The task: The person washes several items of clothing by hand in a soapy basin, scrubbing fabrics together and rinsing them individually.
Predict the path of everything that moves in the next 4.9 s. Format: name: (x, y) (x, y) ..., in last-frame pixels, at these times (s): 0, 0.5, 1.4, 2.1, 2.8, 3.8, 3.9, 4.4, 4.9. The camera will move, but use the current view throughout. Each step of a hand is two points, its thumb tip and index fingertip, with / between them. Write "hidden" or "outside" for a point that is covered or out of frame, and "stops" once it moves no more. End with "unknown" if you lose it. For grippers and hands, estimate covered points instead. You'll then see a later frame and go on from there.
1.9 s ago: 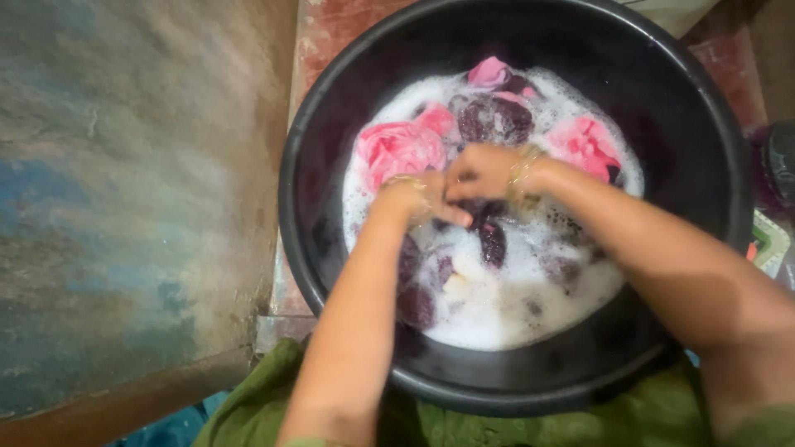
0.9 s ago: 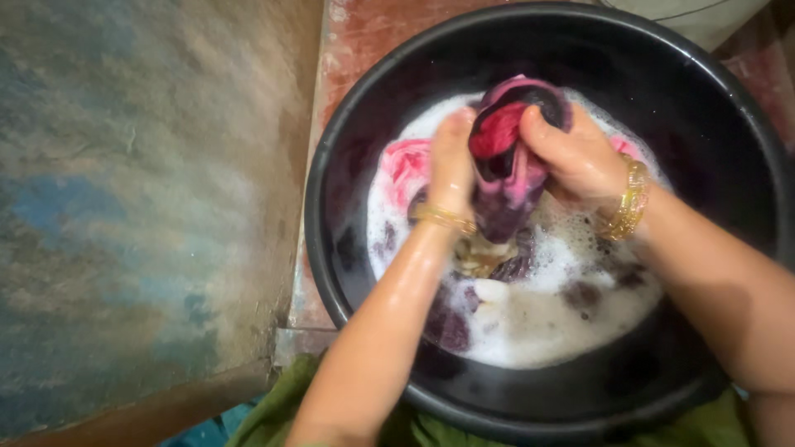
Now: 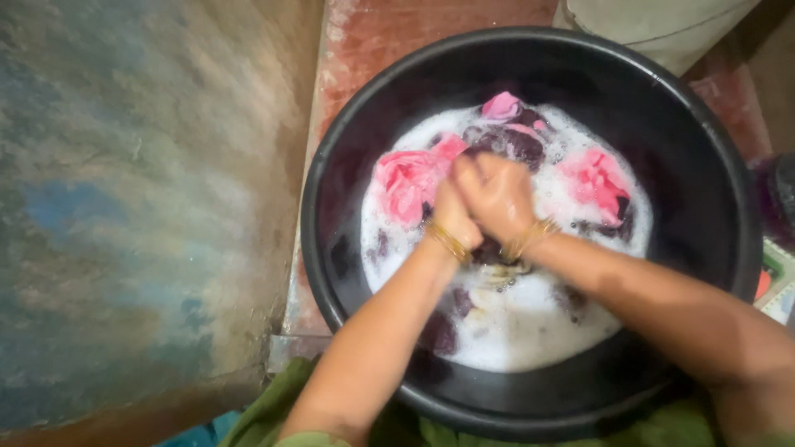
dark purple garment with pink and cream patches: (487, 205) (504, 208) (485, 229) (394, 184) (525, 179) (492, 211) (508, 210) (481, 223) (493, 233)
left hand: (466, 155)/(487, 161) (495, 164)/(501, 182) (458, 228)/(457, 221) (300, 93)/(324, 108) (508, 174)/(494, 168) (482, 156)/(499, 167) (493, 160)/(511, 173) (467, 184)/(456, 194) (465, 223)/(466, 218)
right hand: (455, 167)/(473, 187) (496, 143)/(504, 152) (485, 245)/(477, 235) (476, 270)/(468, 259) (563, 80)/(523, 104) (467, 166)/(476, 180) (493, 132)/(492, 153) (500, 218)/(485, 197) (520, 275)/(510, 263)

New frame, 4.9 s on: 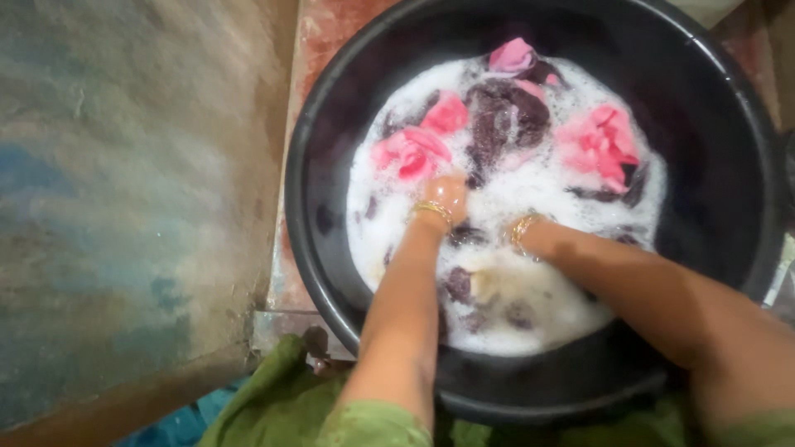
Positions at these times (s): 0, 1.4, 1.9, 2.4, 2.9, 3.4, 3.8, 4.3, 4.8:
dark purple garment with pink and cream patches: (487, 205) (486, 194) (489, 193) (505, 210) (512, 216) (455, 224) (434, 233) (435, 196) (480, 234)
left hand: (459, 194)/(459, 189) (458, 237)/(465, 210) (492, 180)/(486, 155) (525, 193)/(512, 154) (513, 114)/(536, 134) (412, 79)/(428, 107) (418, 91)/(432, 137) (379, 89)/(396, 114) (486, 148)/(465, 177)
right hand: (513, 250)/(502, 237) (477, 253)/(460, 240) (501, 166)/(500, 126) (549, 199)/(530, 168) (521, 155)/(516, 188) (475, 218)/(481, 205) (474, 254)/(466, 201) (458, 215)/(464, 214) (484, 206)/(477, 201)

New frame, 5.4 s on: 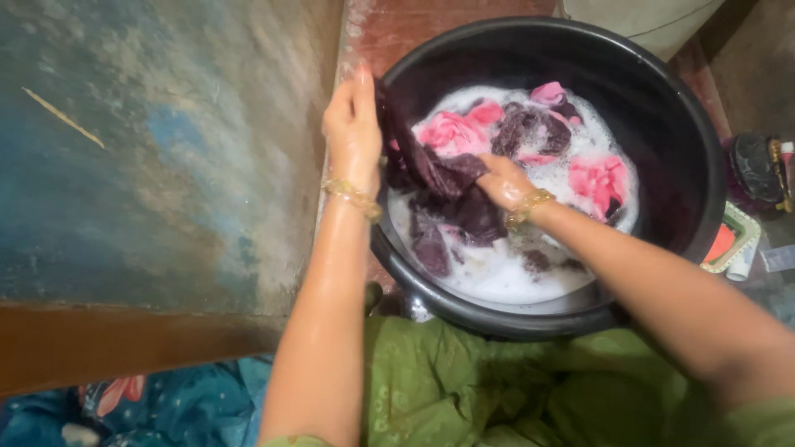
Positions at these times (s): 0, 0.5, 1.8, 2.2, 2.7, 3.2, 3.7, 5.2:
dark purple garment with pink and cream patches: (447, 180) (517, 185) (495, 183) (494, 187) (492, 213) (483, 191) (492, 195) (505, 194)
left hand: (371, 76)/(383, 101) (469, 181)/(458, 173) (445, 191)/(446, 186) (444, 175)/(435, 142) (448, 215)/(445, 206) (438, 217)/(437, 217) (409, 186)/(413, 184) (427, 164)/(432, 167)
right hand: (473, 174)/(463, 168) (551, 125)/(545, 120) (482, 202)/(491, 204) (483, 186)/(493, 150) (507, 217)/(488, 178) (491, 217)/(480, 178) (460, 222)/(446, 187) (482, 256)/(470, 233)

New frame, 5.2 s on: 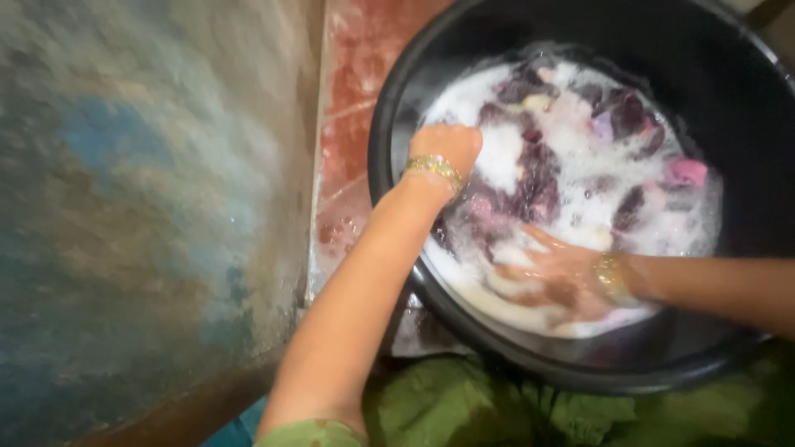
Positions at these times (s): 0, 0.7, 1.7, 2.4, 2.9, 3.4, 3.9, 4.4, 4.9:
dark purple garment with pink and cream patches: (547, 186) (559, 178) (556, 188) (545, 226) (510, 226) (538, 197) (542, 174) (557, 185) (564, 189)
left hand: (459, 148)/(464, 151) (449, 166)/(456, 163) (424, 211)/(433, 196) (433, 203)/(449, 172) (434, 201)/(439, 181) (443, 195)/(449, 155) (433, 192)/(442, 160) (445, 194)/(451, 174) (436, 200)/(441, 184)
right hand: (514, 259)/(499, 231) (492, 225)/(482, 200) (488, 167)/(469, 140) (534, 222)/(515, 185) (476, 192)/(465, 170) (484, 181)/(485, 155) (454, 164)/(456, 146) (491, 283)/(470, 252) (459, 237)/(450, 213)

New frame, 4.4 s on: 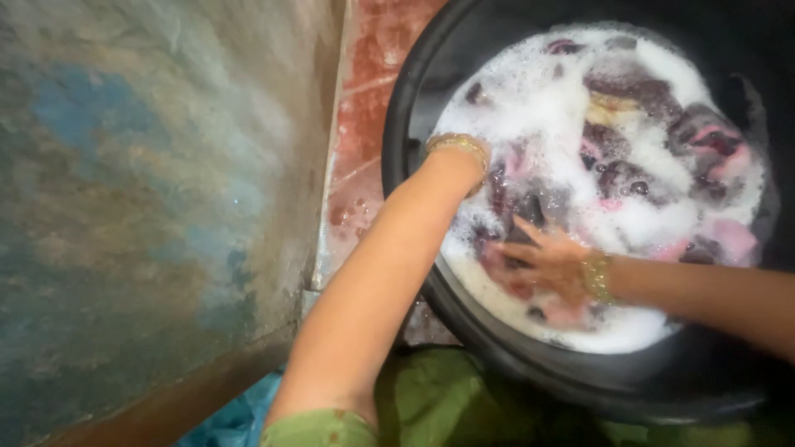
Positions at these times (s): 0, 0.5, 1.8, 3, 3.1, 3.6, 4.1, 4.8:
dark purple garment with pink and cream patches: (584, 186) (591, 190) (584, 201) (576, 192) (572, 184) (576, 186) (567, 171) (600, 175)
left hand: (461, 190)/(469, 169) (451, 196)/(458, 179) (447, 186)/(477, 132) (450, 191)/(489, 145) (451, 192)/(484, 145) (545, 239)/(551, 179) (509, 240)/(494, 233) (502, 230)/(477, 216)
right hand: (504, 286)/(484, 252) (474, 236)/(466, 209) (546, 244)/(519, 211) (543, 186)/(538, 169) (549, 175)/(547, 161) (596, 122)/(597, 123) (538, 190)/(531, 166) (670, 47)/(672, 27)

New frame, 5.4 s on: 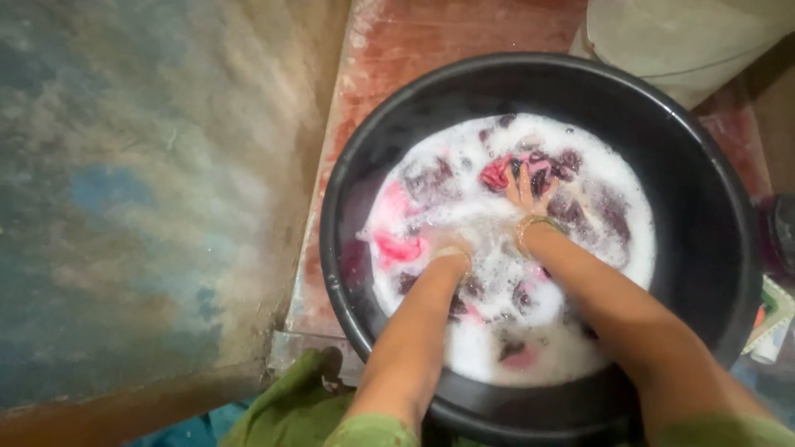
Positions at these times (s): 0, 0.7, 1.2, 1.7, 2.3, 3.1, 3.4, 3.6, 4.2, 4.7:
dark purple garment with pink and cream patches: (509, 217) (478, 232) (518, 243) (501, 222) (497, 237) (494, 237) (497, 239) (490, 251) (511, 217) (534, 229)
left hand: (475, 250)/(471, 235) (334, 142)/(332, 142) (451, 206)/(442, 163) (481, 251)/(483, 221) (448, 180)/(444, 168) (484, 188)/(499, 178) (468, 241)/(478, 238) (429, 254)/(432, 250) (452, 251)/(456, 245) (382, 259)/(386, 251)
right hand: (496, 228)/(492, 199) (616, 92)/(615, 85) (571, 145)/(574, 120) (502, 250)/(486, 216) (518, 156)/(516, 153) (491, 178)/(499, 174) (521, 193)/(527, 148) (504, 258)/(487, 189) (497, 258)/(478, 216) (451, 297)/(436, 261)

